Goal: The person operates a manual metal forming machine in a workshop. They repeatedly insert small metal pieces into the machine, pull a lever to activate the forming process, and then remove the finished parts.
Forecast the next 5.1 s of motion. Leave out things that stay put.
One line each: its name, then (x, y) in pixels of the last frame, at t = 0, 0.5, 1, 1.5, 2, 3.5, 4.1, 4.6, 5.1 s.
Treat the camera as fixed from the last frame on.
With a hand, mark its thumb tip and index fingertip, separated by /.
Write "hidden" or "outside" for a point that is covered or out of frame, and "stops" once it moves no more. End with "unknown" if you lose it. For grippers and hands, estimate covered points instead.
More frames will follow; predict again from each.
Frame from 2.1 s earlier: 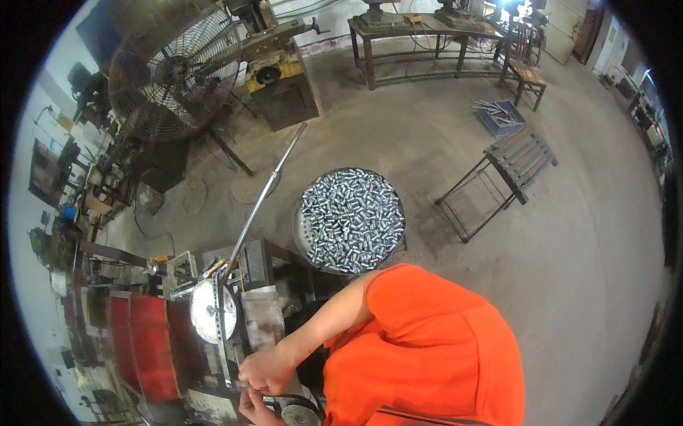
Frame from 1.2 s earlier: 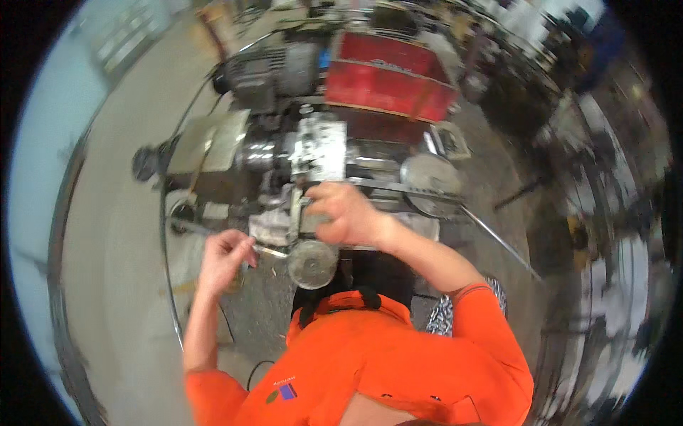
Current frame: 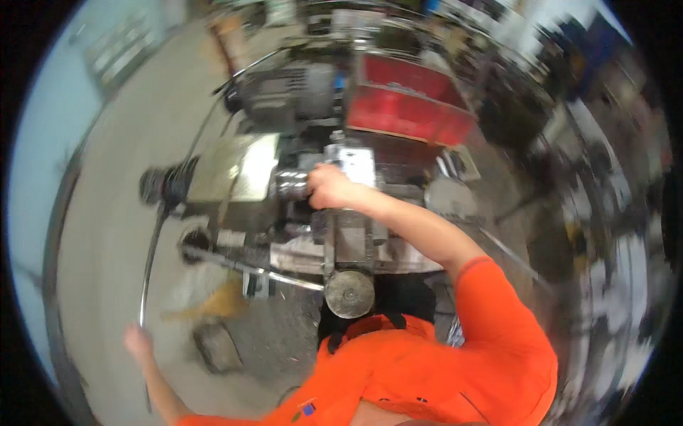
long curved steel clamping lever: (147, 272) hidden hidden hidden (162, 279) (162, 279) (162, 279) (162, 279) (161, 268)
sliding steel tool block: (354, 167) (354, 167) (354, 167) (354, 167) (354, 167) (347, 180) (353, 176) stops
small shiny metal sleeve: (309, 185) hidden hidden hidden (295, 187) stops
left hand: (142, 334)/(140, 329) (315, 270)/(311, 258) (395, 283)/(392, 276) (291, 264)/(288, 263) (206, 282)/(210, 285) (224, 249)/(227, 251) (251, 278)/(238, 281) (253, 284)/(241, 282) (165, 285)/(160, 277)
right hand: (316, 201)/(316, 197) (402, 250)/(403, 242) (448, 292)/(449, 285) (451, 268)/(456, 260) (495, 257)/(498, 238) (509, 254)/(516, 242) (440, 294)/(442, 281) (436, 267)/(434, 254) (312, 203)/(309, 193)

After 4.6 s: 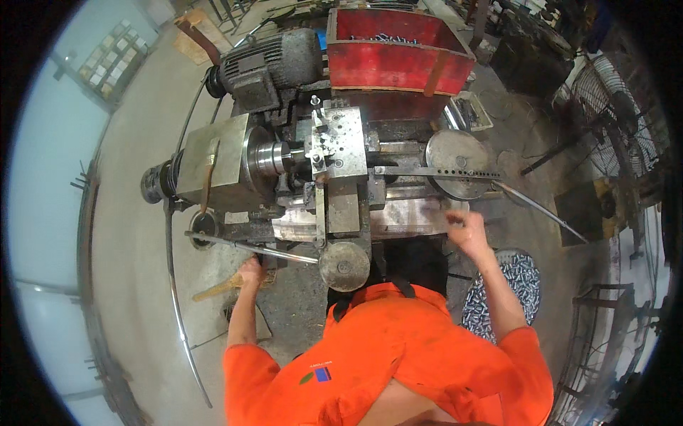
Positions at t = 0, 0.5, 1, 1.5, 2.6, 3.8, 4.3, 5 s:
long curved steel clamping lever: (172, 272) (169, 264) (184, 258) (187, 267) (187, 267) (187, 267) (187, 267) (168, 282)
small shiny metal sleeve: hidden hidden hidden hidden (496, 266) (346, 222) (301, 155) (305, 156)
left hand: (267, 260)/(256, 259) (177, 278)/(172, 271) (208, 301)/(203, 311) (221, 257)/(212, 247) (283, 234)/(281, 231) (338, 221)/(341, 241) (187, 289)/(181, 283) (171, 322)/(167, 321)
right hand: (448, 228)/(445, 213) (301, 173)/(298, 162) (299, 173)/(299, 165) (371, 75)/(360, 39) (494, 267)/(497, 264) (363, 249)/(346, 241) (311, 166)/(308, 160) (304, 165)/(301, 162)

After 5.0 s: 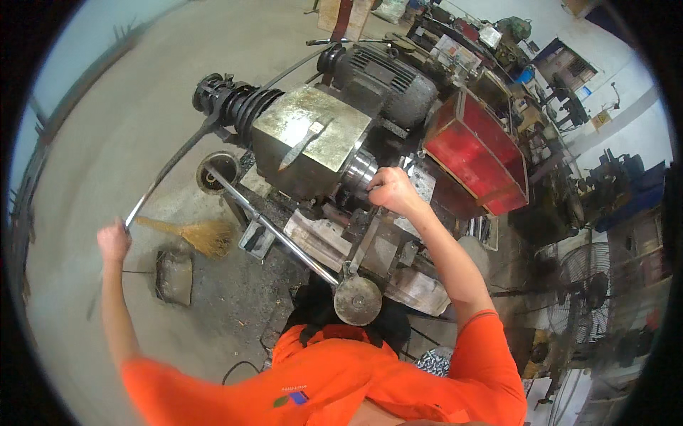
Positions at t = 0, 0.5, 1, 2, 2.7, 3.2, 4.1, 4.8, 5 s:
long curved steel clamping lever: (149, 192) (157, 189) (157, 189) (157, 189) (157, 189) (157, 189) (157, 189) (186, 201) (207, 197)
steel feed lever with large disc and perforated link: (506, 332) (506, 332) (502, 332) (443, 343) (497, 332) stops
short steel lever with round hub: (269, 226) (269, 226) (269, 226) (255, 221) (264, 223) stops
sliding steel tool block: (417, 186) (417, 186) (417, 186) (403, 193) (409, 194) stops
small shiny metal sleeve: (372, 184) (360, 176) (360, 176) (360, 176) (360, 176) (360, 176) (360, 173) (445, 147) hidden
left hand: (123, 231)/(120, 227) (204, 218)/(199, 211) (227, 230)/(223, 221) (224, 180)/(225, 187) (230, 185)/(235, 195) (249, 234)/(234, 236) (153, 195)/(150, 187) (182, 244)/(167, 241) (218, 227)/(206, 208)
right hand: (374, 194)/(369, 188) (428, 238)/(429, 220) (489, 328)/(498, 317) (419, 373)/(419, 368) (479, 332)/(500, 324) (425, 339)/(432, 329) (371, 196)/(372, 183) (446, 172)/(448, 161) (465, 185)/(471, 158)

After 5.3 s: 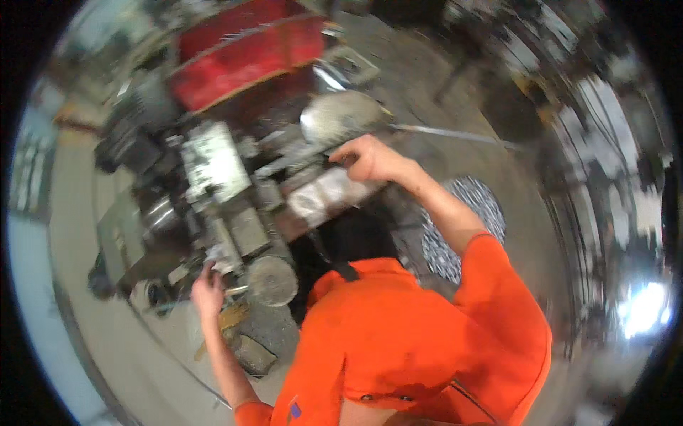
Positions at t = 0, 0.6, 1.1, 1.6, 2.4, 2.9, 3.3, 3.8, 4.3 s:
long curved steel clamping lever: (165, 349) (165, 349) (165, 349) (165, 349) (165, 349) (165, 349) (165, 349) (178, 356) (167, 355)
small shiny metal sleeve: hidden hidden (446, 198) (315, 218) (286, 239) (291, 227) (277, 226) (198, 185) (205, 177)
left hand: (213, 274)/(206, 266) (206, 267)/(205, 268) (208, 269)/(207, 265) (287, 223)/(315, 234) (263, 232)/(280, 227) (269, 230)/(282, 222) (251, 248)/(252, 232) (204, 375)/(202, 377) (192, 384)/(191, 388)
right hand: (357, 170)/(339, 156) (441, 202)/(445, 197) (445, 199)/(447, 196) (356, 240)/(325, 220) (315, 276)/(287, 263) (312, 261)/(284, 249) (289, 251)/(271, 249) (201, 202)/(195, 197) (200, 201)/(198, 196)

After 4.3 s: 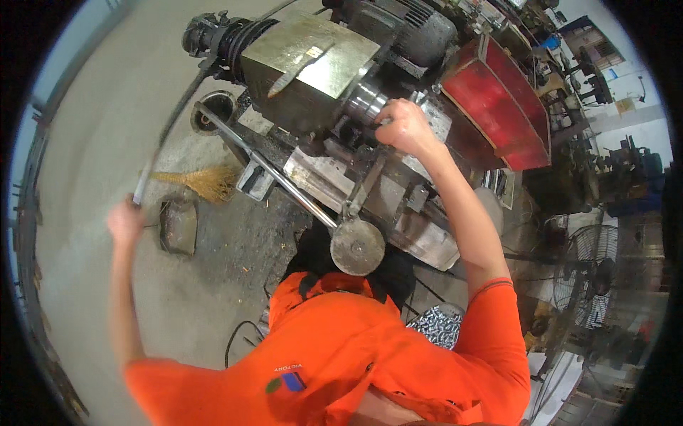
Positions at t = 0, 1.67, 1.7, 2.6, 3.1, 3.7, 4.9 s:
long curved steel clamping lever: (155, 157) (149, 142) (149, 142) (149, 142) (149, 142) (149, 142) (176, 143)
steel feed lever with large disc and perforated link: hidden (456, 299) (454, 299) (491, 299) (513, 296) stops
sliding steel tool block: (430, 125) (425, 136) (426, 135) (418, 132) stops
small shiny metal sleeve: (382, 117) (356, 107) stops
left hand: (137, 204)/(132, 204) (229, 123)/(229, 127) (228, 124)/(227, 127) (231, 127)/(230, 128) (229, 157)/(224, 157) (249, 183)/(237, 177) (168, 181)/(161, 195)
right hand: (382, 132)/(381, 125) (435, 322)/(438, 322) (434, 322)/(436, 321) (483, 303)/(492, 297) (454, 292)/(477, 282) (436, 280)/(441, 268) (375, 127)/(378, 120)

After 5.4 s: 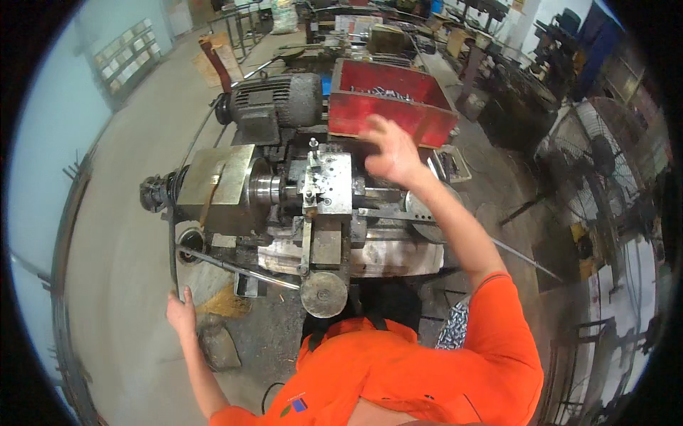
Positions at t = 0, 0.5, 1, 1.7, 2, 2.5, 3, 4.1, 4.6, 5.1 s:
long curved steel clamping lever: (173, 268) (185, 291) stops
small shiny metal sleeve: hidden hidden hidden hidden hidden (462, 306) (379, 267) (368, 271) (365, 261) (364, 258)
left hand: (185, 289)/(175, 293) (268, 258)/(261, 251) (263, 252)/(258, 251) (263, 252)/(259, 251) (261, 251)/(256, 249) (262, 251)/(259, 250) (370, 256)/(378, 272) (368, 273)/(371, 269) (365, 265)/(362, 256) (363, 262)/(362, 256)
right hand: (373, 160)/(366, 134) (475, 279)/(474, 271) (466, 318)/(467, 314) (466, 313)/(468, 310) (466, 307)/(471, 305) (461, 309)/(461, 300) (395, 297)/(380, 274) (394, 288)/(379, 274) (384, 288)/(369, 272) (386, 284)/(368, 269)

